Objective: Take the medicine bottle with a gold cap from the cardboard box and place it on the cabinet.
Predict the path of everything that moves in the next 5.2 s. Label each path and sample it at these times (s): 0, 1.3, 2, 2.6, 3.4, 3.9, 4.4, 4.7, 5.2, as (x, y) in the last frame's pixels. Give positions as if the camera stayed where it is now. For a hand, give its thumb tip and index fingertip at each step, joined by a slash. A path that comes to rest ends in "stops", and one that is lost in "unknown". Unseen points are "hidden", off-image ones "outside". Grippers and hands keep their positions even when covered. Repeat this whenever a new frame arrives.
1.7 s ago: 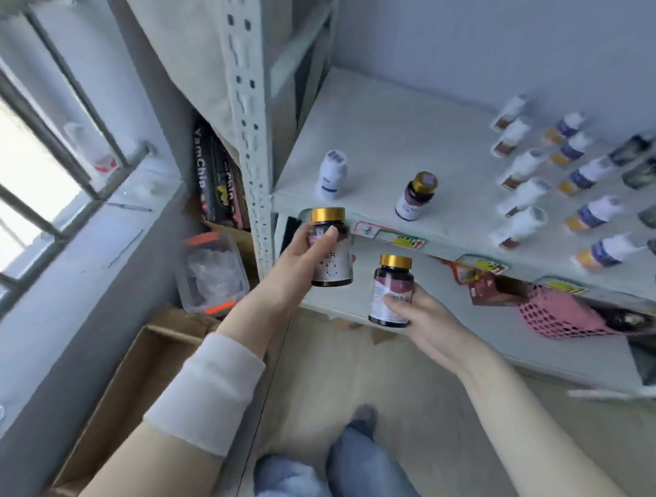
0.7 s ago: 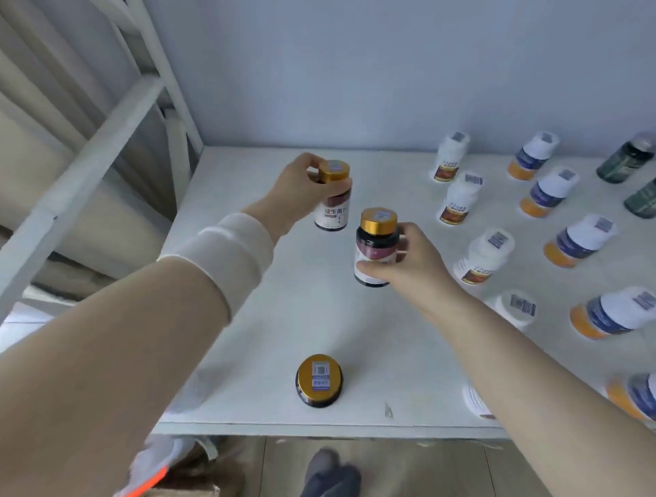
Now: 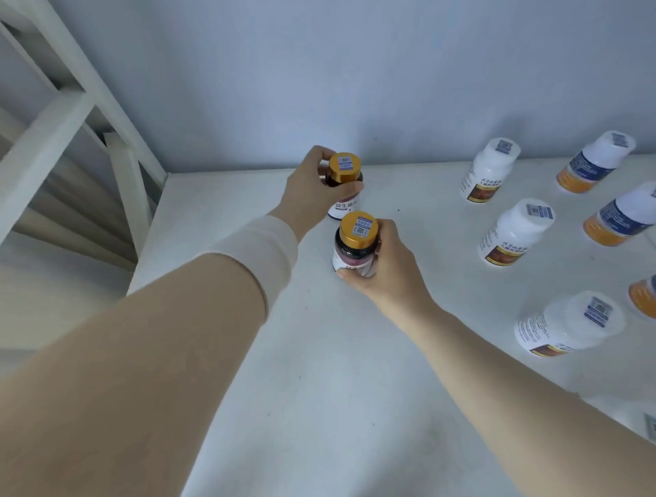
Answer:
dark medicine bottle with gold cap: hidden outside outside outside outside hidden hidden outside (353, 332)
dark medicine bottle with gold cap: hidden outside outside outside outside outside outside outside (366, 392)
right hand: (336, 269)/(358, 229) outside outside outside outside unknown

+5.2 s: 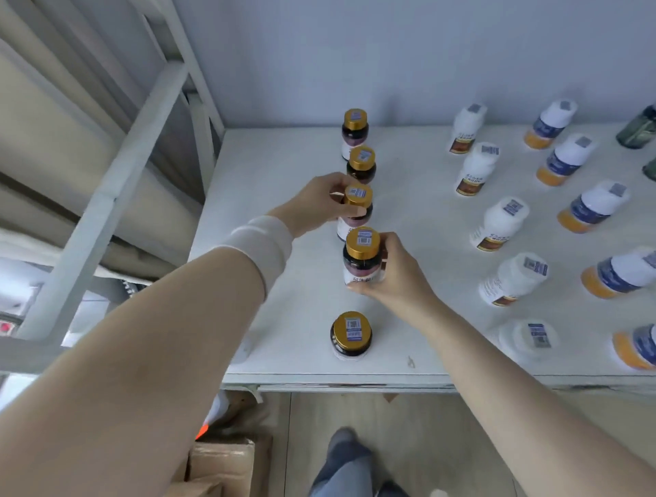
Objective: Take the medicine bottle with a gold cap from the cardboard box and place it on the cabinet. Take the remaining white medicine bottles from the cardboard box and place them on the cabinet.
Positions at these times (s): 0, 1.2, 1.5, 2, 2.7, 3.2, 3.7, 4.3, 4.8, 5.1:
dark medicine bottle with gold cap: (362, 256) (350, 271) stops
white medicine bottle with blue stripe: outside outside outside outside outside outside outside outside outside (187, 373)
white medicine bottle with blue stripe: outside outside outside outside outside outside outside outside outside (302, 443)
left hand: (364, 211)/(361, 192) (262, 325)/(238, 260) outside outside outside outside outside outside outside (186, 351)/(203, 356)
right hand: (346, 283)/(365, 244) (351, 321)/(345, 241) outside/(123, 467) outside outside outside outside outside outside (276, 463)/(293, 409)

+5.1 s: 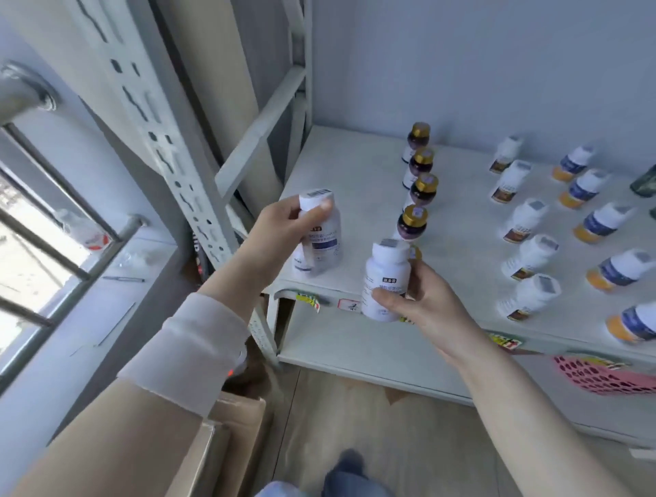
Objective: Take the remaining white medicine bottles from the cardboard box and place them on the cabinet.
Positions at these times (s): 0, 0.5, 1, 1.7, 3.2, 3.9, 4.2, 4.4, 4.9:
white medicine bottle with blue stripe: (320, 227) (343, 148) (354, 123) (354, 130) hidden hidden hidden hidden hidden
white medicine bottle with blue stripe: (386, 280) (375, 185) (346, 158) (347, 157) hidden hidden hidden hidden hidden
left hand: (338, 199)/(325, 226) (354, 142)/(347, 132) (359, 123)/(358, 110) (360, 128)/(356, 113) outside outside outside outside outside
right hand: (365, 293)/(378, 268) (358, 197)/(377, 175) (339, 163)/(348, 150) (340, 169)/(346, 155) outside/(137, 435) outside outside outside outside

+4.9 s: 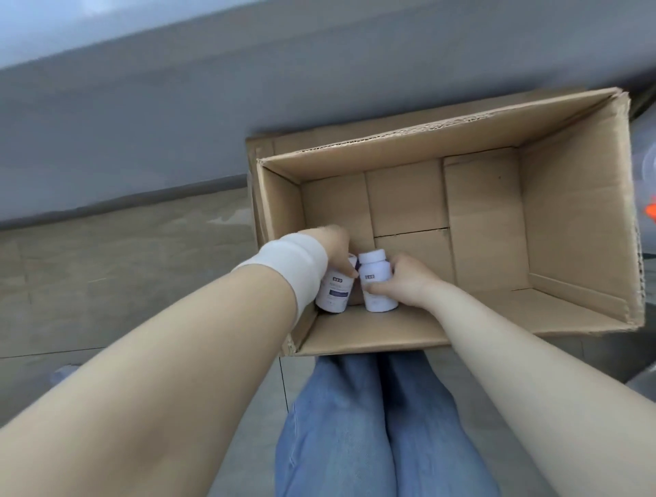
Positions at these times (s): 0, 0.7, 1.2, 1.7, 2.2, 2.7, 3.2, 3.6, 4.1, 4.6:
white medicine bottle with blue stripe: (336, 286) (620, 412) hidden hidden hidden hidden hidden hidden hidden hidden

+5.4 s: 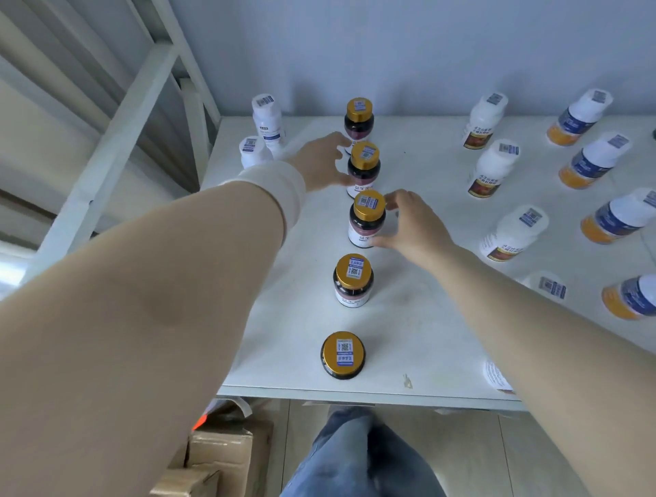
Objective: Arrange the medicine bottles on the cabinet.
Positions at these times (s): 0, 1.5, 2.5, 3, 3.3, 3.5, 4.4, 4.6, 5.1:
white bottle with brown-yellow label: (543, 288) (543, 288) (543, 288) (543, 288) (543, 288) (543, 288) (525, 294) (526, 296) (518, 291)
left hand: (358, 179)/(348, 143) (313, 138)/(326, 108) (360, 134)/(362, 113) (327, 139)/(332, 97) unknown
right hand: (365, 239)/(383, 200) (418, 177)/(413, 135) (353, 188)/(364, 165) (397, 186)/(403, 146) (510, 174)/(511, 127) (564, 204)/(558, 150) (514, 324)/(522, 273) (511, 320)/(529, 280) (501, 316)/(523, 276)

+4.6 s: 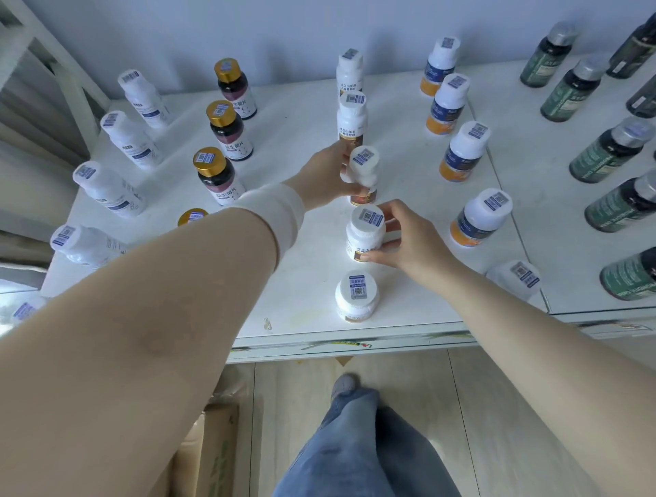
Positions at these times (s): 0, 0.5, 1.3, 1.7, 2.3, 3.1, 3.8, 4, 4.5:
white bottle with blue-orange label: (515, 280) (515, 280) (515, 280) (515, 280) (515, 280) (515, 280) (501, 287) (503, 285) (498, 280)
left hand: (365, 192)/(357, 158) (361, 188)/(353, 151) (363, 252)/(338, 203) (370, 244)/(356, 208) (365, 251)/(348, 202) (454, 244)/(436, 187) (485, 229)/(479, 179) (482, 231)/(471, 191) (488, 227)/(472, 191)
right hand: (357, 256)/(369, 217) (351, 254)/(369, 215) (370, 338)/(389, 282) (343, 319)/(362, 278) (357, 324)/(371, 272) (636, 265)/(623, 207) (504, 312)/(510, 264) (490, 311)/(496, 279) (481, 307)/(492, 270)

